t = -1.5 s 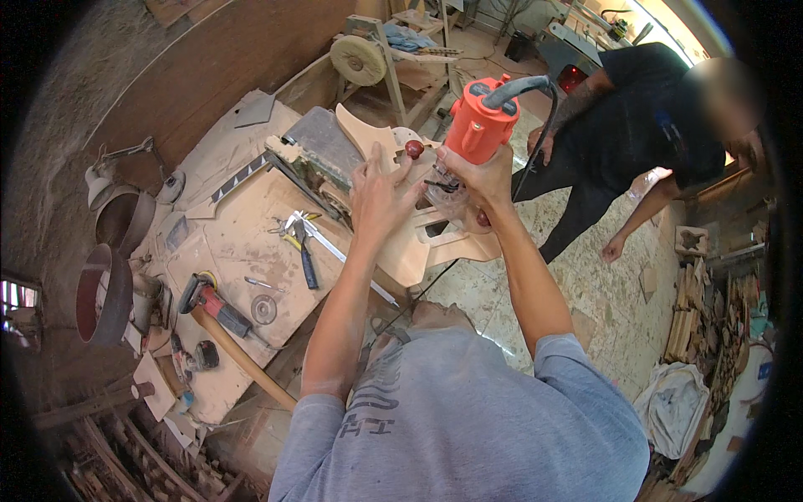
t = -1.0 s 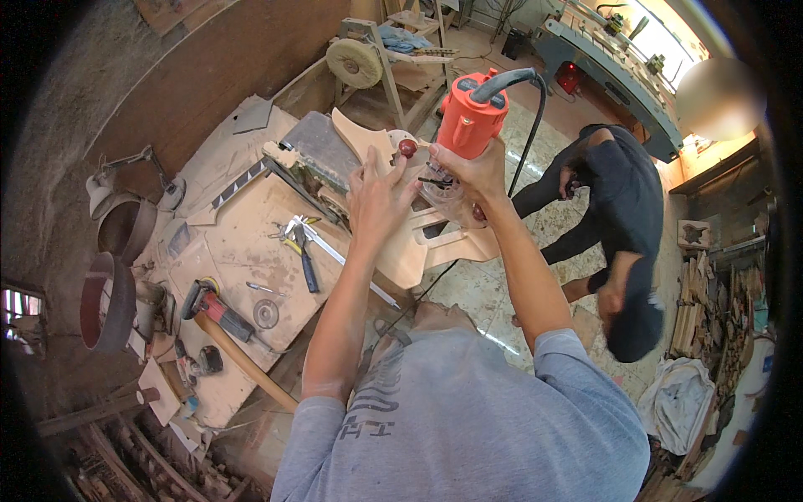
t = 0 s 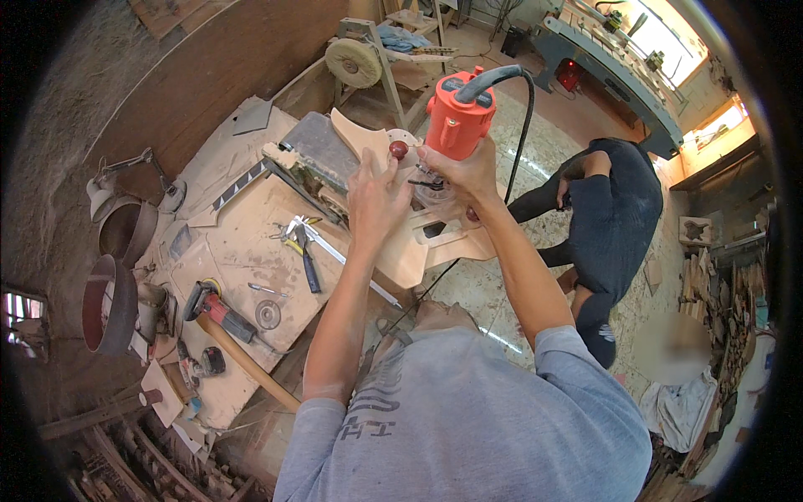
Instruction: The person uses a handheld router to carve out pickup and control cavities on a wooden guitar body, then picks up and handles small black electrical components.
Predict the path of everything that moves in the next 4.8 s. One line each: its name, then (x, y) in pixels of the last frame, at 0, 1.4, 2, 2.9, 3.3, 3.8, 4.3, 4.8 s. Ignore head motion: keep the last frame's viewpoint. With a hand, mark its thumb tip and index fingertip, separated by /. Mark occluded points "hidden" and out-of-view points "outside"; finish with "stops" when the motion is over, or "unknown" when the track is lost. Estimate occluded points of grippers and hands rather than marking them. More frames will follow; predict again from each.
orange handheld router: (455, 134) (461, 134) (465, 135) (469, 138) (578, 127) (625, 162) (583, 130) (451, 130)
left hand: (409, 187)/(396, 158) (412, 190)/(402, 163) (419, 191)/(406, 165) (415, 186)/(401, 159) (345, 173)/(337, 155) (424, 191)/(428, 167) (355, 169)/(359, 161) (397, 186)/(361, 157)
right hand: (418, 152)/(437, 122) (423, 153)/(440, 123) (430, 152)/(445, 120) (433, 154)/(450, 122) (536, 120)/(564, 94) (615, 155)/(626, 133) (542, 134)/(553, 98) (426, 158)/(431, 114)

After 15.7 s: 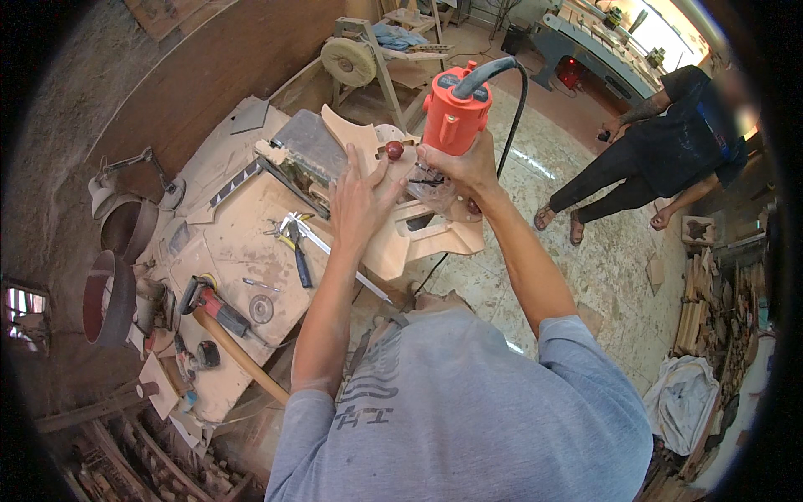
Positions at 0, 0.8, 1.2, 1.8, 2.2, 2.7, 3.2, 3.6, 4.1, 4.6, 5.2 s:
orange handheld router: (453, 131) (449, 131) (452, 131) (450, 132) (455, 137) (467, 124) (616, 142) (617, 157) (616, 144) (531, 89) (421, 120)
right hand: (419, 152)/(431, 116) (415, 152)/(431, 114) (418, 151)/(431, 117) (417, 154)/(430, 117) (419, 158)/(432, 123) (429, 141)/(446, 104) (592, 126)/(612, 101) (622, 155)/(627, 131) (611, 133)/(618, 112) (487, 99)/(514, 67) (385, 142)/(401, 108)

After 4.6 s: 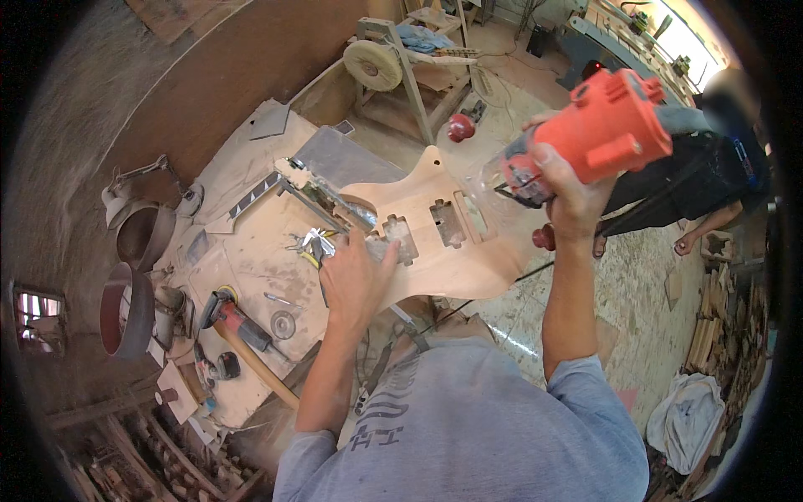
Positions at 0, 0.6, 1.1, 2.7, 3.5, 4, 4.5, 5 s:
orange handheld router: (583, 141) (456, 151) (456, 147) (450, 144) (457, 143) stops
left hand: (392, 246)/(360, 245) (411, 215)/(391, 165) (415, 214)/(384, 164) (408, 210)/(380, 163) (416, 210)/(385, 163) stops
right hand: (536, 150)/(564, 108) (418, 180)/(435, 138) (421, 171)/(437, 125) (413, 173)/(434, 131) (418, 170)/(439, 125) stops

